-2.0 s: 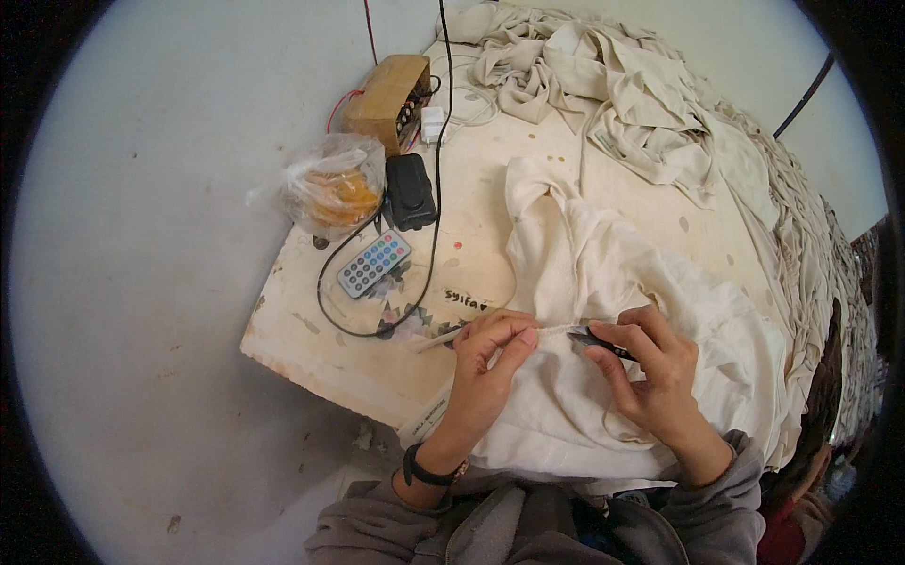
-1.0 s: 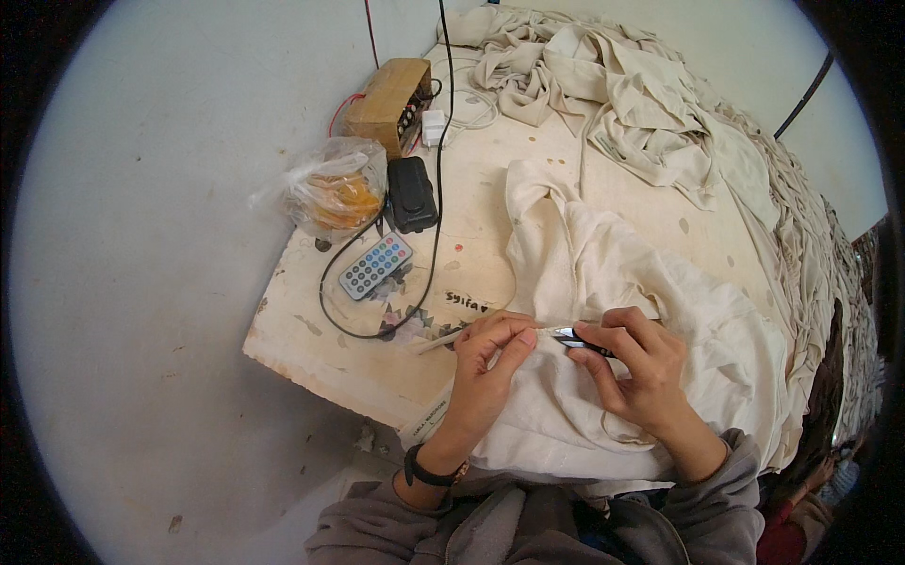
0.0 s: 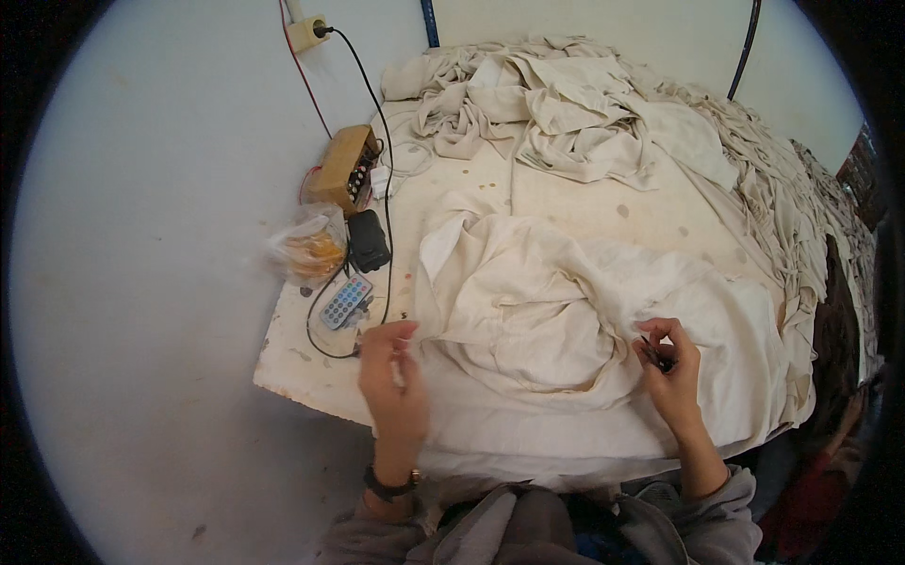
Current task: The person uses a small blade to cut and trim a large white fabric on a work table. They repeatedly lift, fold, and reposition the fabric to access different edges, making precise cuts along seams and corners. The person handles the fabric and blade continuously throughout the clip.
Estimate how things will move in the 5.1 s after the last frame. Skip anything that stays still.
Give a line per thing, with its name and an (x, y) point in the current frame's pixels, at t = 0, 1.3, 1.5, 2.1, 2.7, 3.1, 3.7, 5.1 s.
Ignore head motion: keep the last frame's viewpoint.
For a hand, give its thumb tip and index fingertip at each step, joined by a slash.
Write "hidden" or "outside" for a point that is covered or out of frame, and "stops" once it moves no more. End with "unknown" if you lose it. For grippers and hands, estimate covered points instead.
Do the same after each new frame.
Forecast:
black thread snips: (656, 355) (684, 408) (670, 420) (647, 420) (676, 420) (673, 426) (685, 431) (651, 420)
large white fabric garment: (580, 336) (590, 358) (596, 357) (610, 363) (611, 361) (607, 358) (609, 358) (594, 359)
left hand: (407, 350)/(411, 325) (507, 393)/(491, 374) (606, 401)/(593, 394) (617, 429)/(608, 434) (613, 441)/(604, 449) (617, 417)/(600, 435) (605, 430)/(603, 443) (555, 363)/(562, 348)
right hand: (632, 350)/(643, 325) (663, 395)/(668, 381) (650, 407)/(655, 393) (637, 425)/(651, 401) (659, 421)/(676, 401) (655, 431)/(673, 409) (663, 431)/(685, 414) (633, 416)/(640, 396)

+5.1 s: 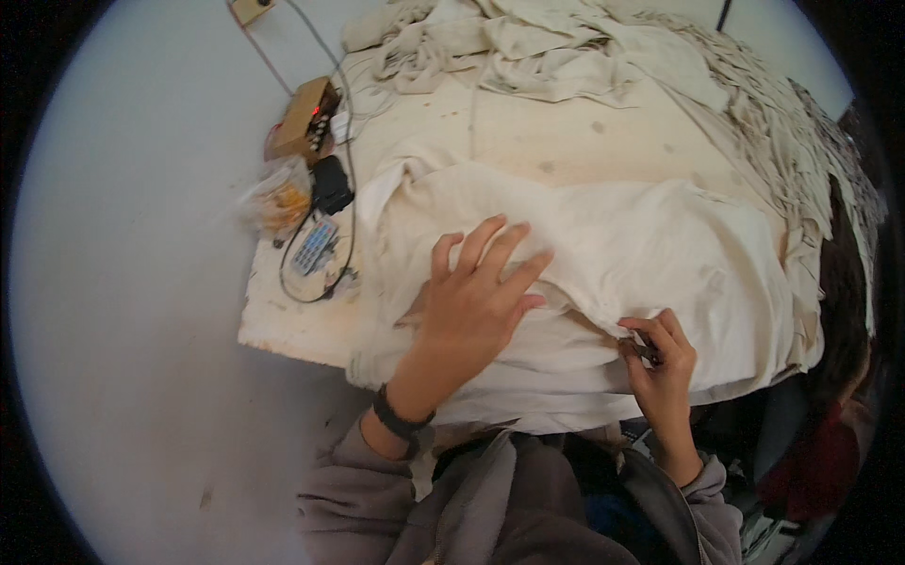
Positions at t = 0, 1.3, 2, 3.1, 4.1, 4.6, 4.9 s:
black thread snips: (642, 350) (656, 356) (665, 366) (698, 312) (755, 352) (779, 347) (760, 380)
large white fabric garment: (573, 282) (594, 283) (587, 288) (569, 293) (569, 319) (581, 316) (561, 317)
left hand: (522, 284)/(528, 267) (599, 381)/(594, 375) (546, 303)/(533, 293) (474, 335)/(467, 338) (448, 305)/(439, 281) (403, 279)/(400, 287) (395, 333)/(396, 329)
right hand: (622, 346)/(627, 323) (631, 347)/(624, 357) (645, 374)/(634, 331) (678, 321)/(673, 305) (748, 347)/(756, 324) (765, 334)/(767, 324) (746, 376)/(757, 364)

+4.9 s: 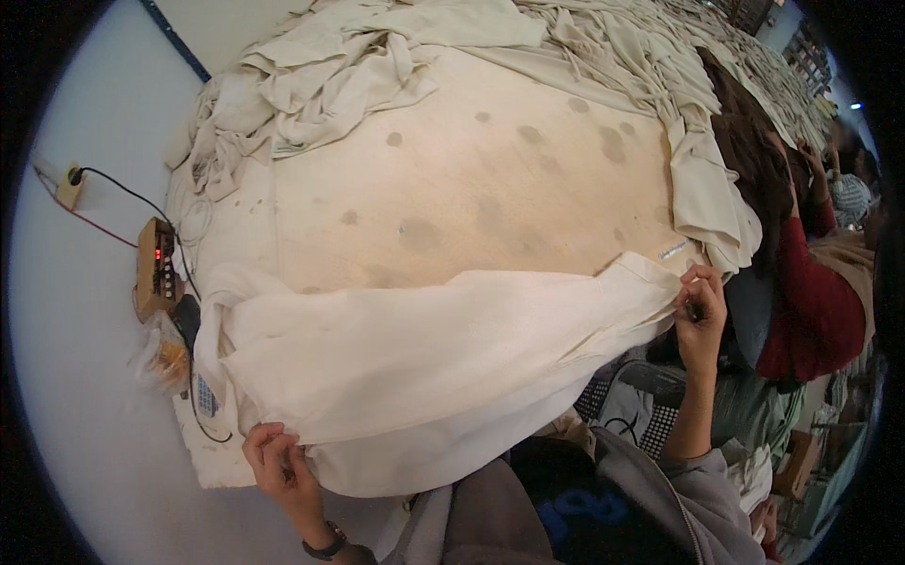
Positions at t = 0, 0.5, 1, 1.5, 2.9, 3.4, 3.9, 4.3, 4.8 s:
black thread snips: (694, 307) (712, 328) (667, 334) (661, 324) hidden (600, 288) (603, 376) (595, 308) (576, 218)
large white fabric garment: (417, 370) (431, 366) (425, 368) (420, 370) (445, 344) (436, 348) (410, 369) (420, 372) (441, 338)
left hand: (293, 441)/(290, 439) (294, 441)/(289, 433) (301, 434)/(294, 429) (258, 432)/(215, 426) (287, 498)/(265, 460) (351, 417)/(323, 373) (290, 390)/(288, 401) (277, 423)/(258, 432) (307, 440)/(249, 404)
right hand: (677, 308)/(683, 293) (692, 318)/(695, 301) (631, 334)/(628, 327) (650, 332)/(640, 305) (763, 267)/(755, 252) (593, 292)/(569, 280) (566, 413)/(569, 376) (745, 277)/(749, 247) (569, 215)/(545, 202)

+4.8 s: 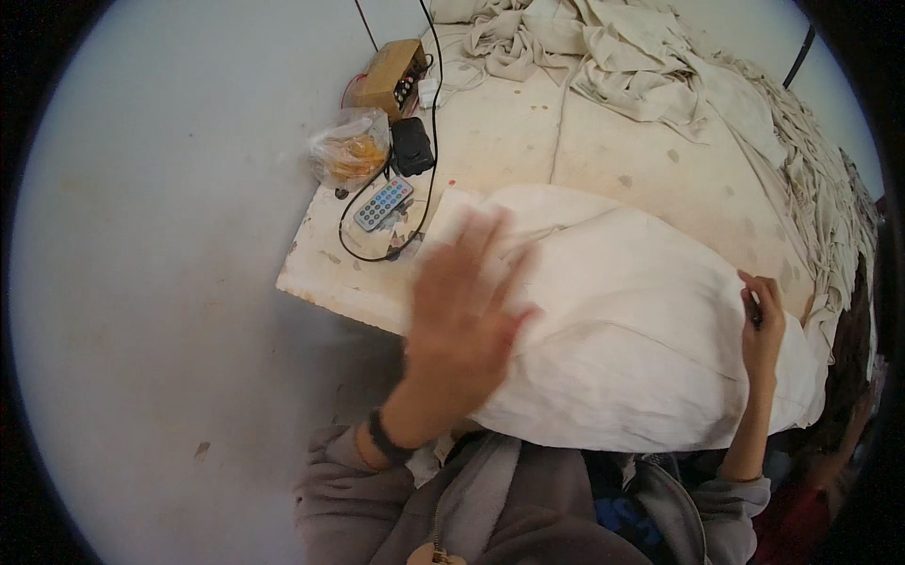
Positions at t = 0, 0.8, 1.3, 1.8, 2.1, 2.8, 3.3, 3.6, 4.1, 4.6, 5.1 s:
black thread snips: (754, 304) (753, 314) (750, 315) (745, 314) (751, 300) (754, 309) (782, 356) (789, 368) hidden (722, 410) (684, 394)
large white fabric garment: (608, 318) (584, 310) (595, 316) (616, 319) (632, 331) (632, 319) (650, 342) (674, 348) hidden (716, 181) (697, 184)
left hand: (516, 315)/(501, 244) (415, 291)/(419, 283) (473, 293)/(480, 288) (545, 319)/(519, 264) (573, 246)/(551, 210) (567, 207)/(546, 189) (516, 217)/(502, 185) (514, 265)/(529, 240) unknown
right hand: (750, 299)/(745, 278) (749, 321)/(747, 291) (748, 321)/(745, 293) (742, 319)/(743, 295) (742, 298)/(748, 276) (747, 307)/(748, 288) (770, 353)/(783, 336) (779, 369)/(787, 361) unknown

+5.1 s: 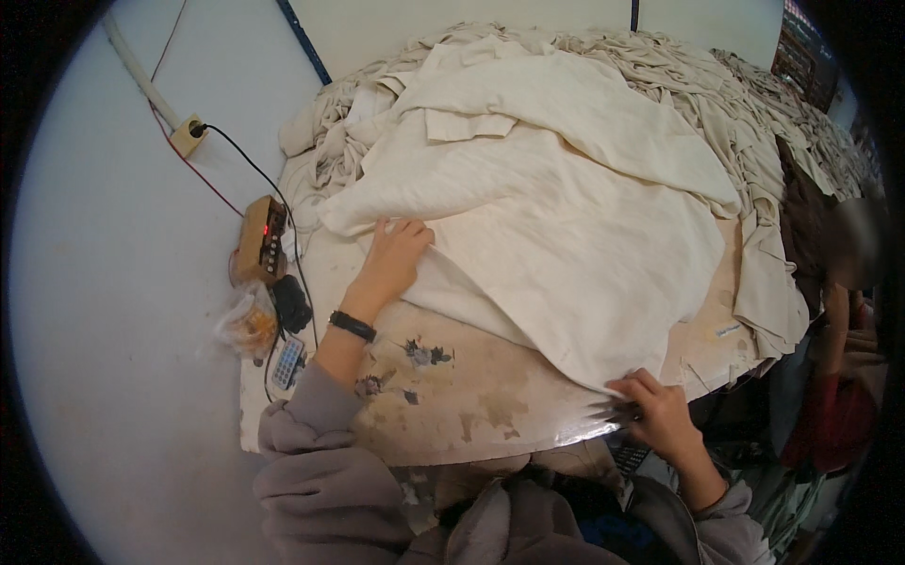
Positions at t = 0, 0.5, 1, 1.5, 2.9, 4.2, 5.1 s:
black thread snips: (621, 411) (635, 353) (645, 293) (629, 311) (508, 271) (595, 220) (702, 373)
large white fabric garment: (544, 212) (554, 176) (553, 179) (544, 205) (475, 213) (522, 217) (551, 265)
left hand: (411, 255)/(426, 240) (329, 266)/(332, 258) (444, 247)/(430, 240) (496, 306)/(495, 280) (415, 275)/(425, 274) (436, 295)/(438, 275) (524, 380)/(539, 363)
right hand: (627, 423)/(621, 384) (817, 325)/(818, 315) (651, 297)/(629, 269) (632, 317)/(606, 287) (500, 280)/(496, 262) (583, 230)/(582, 207) (697, 379)/(694, 350)

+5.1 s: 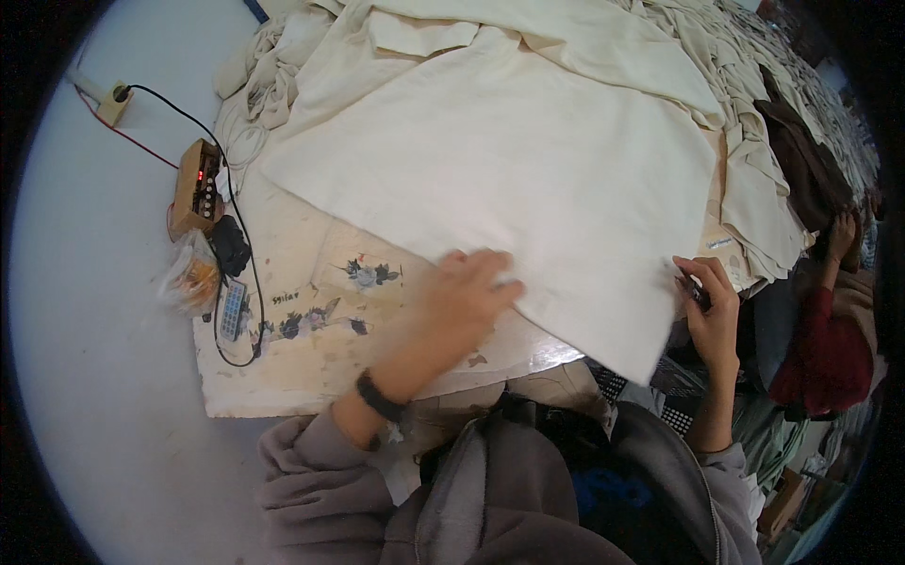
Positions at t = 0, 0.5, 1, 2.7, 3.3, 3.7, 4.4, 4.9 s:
black thread snips: (693, 290) (670, 311) (547, 384) (619, 269) (692, 234) (651, 280) (618, 255) (618, 256)
large white fabric garment: (509, 162) (503, 180) (463, 224) (446, 203) (468, 195) (471, 176) (476, 171) (479, 172)
left hand: (488, 297)/(504, 275) (442, 361)/(447, 338) (339, 395)/(338, 374) (377, 346)/(374, 356) (433, 350)/(419, 334) (372, 313)/(370, 300) (528, 297)/(518, 283) (496, 273)/(494, 273)
right hand: (687, 296)/(683, 263) (669, 316)/(655, 284) (549, 371)/(518, 347) (615, 279)/(606, 259) (657, 236)/(654, 217) (619, 291)/(618, 265) (597, 255)/(599, 246) (596, 254)/(597, 246)

